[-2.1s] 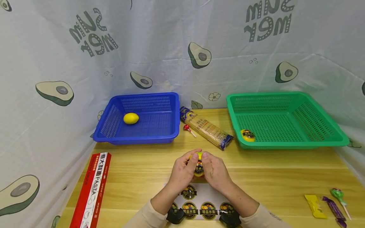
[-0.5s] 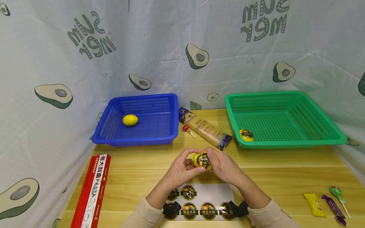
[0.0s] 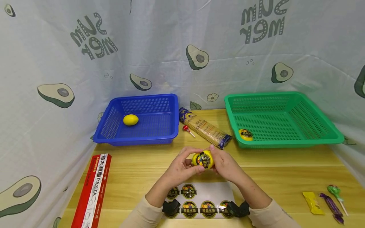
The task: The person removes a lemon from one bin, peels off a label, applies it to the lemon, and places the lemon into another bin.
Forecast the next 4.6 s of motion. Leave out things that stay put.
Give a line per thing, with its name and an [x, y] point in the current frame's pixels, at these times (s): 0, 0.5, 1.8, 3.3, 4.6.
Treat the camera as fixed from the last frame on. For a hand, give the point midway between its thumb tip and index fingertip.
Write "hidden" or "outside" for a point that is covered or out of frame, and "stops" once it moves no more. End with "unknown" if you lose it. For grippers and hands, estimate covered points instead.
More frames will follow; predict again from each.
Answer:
yellow lemon: [203, 160] [202, 158] [201, 151] [263, 132] [256, 131]
left hand: [210, 160] [208, 158] [211, 153] [273, 134] [206, 143]
right hand: [213, 151] [248, 155] [300, 140] [298, 140] [229, 144]

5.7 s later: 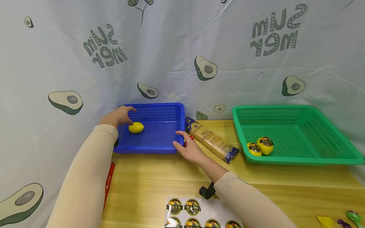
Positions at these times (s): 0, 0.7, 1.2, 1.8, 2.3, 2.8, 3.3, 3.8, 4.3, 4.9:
yellow lemon: [136, 128] [137, 128] [138, 125] [149, 129] [149, 156] [175, 175] [204, 175] stops
round black and gold sticker: [193, 207] [193, 207] [193, 207] [193, 207] [193, 207] [193, 207] [193, 207] [193, 207] [197, 206] [202, 203]
white sticker sheet: [203, 215] [203, 215] [203, 215] [203, 215] [203, 215] [203, 215] [203, 215] [203, 215] [208, 218] [212, 214]
left hand: [140, 118] [145, 126] [146, 128] [160, 130] [162, 155] [185, 177] [213, 178] [217, 178] [203, 184] [202, 208]
right hand: [181, 138] [181, 138] [181, 139] [181, 139] [182, 137] [212, 150] [224, 194] [220, 208] [220, 208] [209, 204]

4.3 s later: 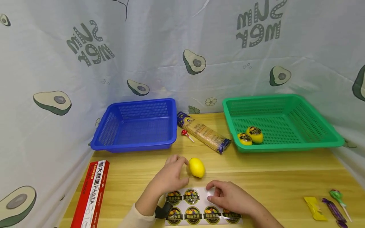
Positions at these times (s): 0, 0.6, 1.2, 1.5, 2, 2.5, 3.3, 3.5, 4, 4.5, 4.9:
round black and gold sticker: [191, 196] [196, 193] [195, 194] [194, 193] [196, 184] [197, 166] stops
left hand: [196, 176] [196, 198] [195, 198] [195, 198] [199, 185] [198, 171] [197, 165] stops
right hand: [213, 197] [202, 194] [202, 194] [202, 191] [206, 184] [210, 165] [207, 158] [207, 159] stops

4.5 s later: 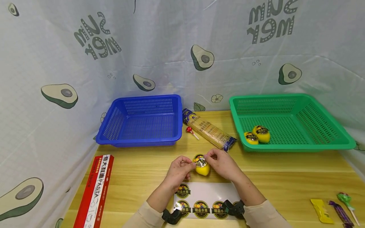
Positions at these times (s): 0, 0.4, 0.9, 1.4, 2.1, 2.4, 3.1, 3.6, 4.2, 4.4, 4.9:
yellow lemon: [202, 166] [202, 166] [199, 163] [201, 158] [199, 160] [191, 164] [193, 166] [197, 163] [196, 158] stops
round black and gold sticker: [200, 161] [200, 161] [197, 159] [203, 158] [201, 162] [191, 168] [193, 169] [198, 163] [196, 157] stops
left hand: [201, 165] [201, 165] [200, 160] [203, 158] [203, 158] [206, 159] [199, 160] [199, 154] stops
right hand: [213, 159] [213, 160] [211, 157] [204, 154] [208, 152] [202, 157] [202, 159] [206, 155] [206, 152] [203, 154] [208, 152]

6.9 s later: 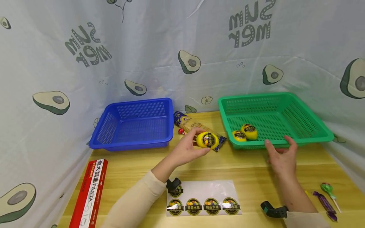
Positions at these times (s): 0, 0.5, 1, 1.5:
yellow lemon: [207, 141] [236, 121] [239, 116] [240, 121]
round black and gold sticker: [209, 140] [237, 121] [240, 116] [241, 122]
left hand: [215, 141] [243, 121] [247, 117] [247, 121]

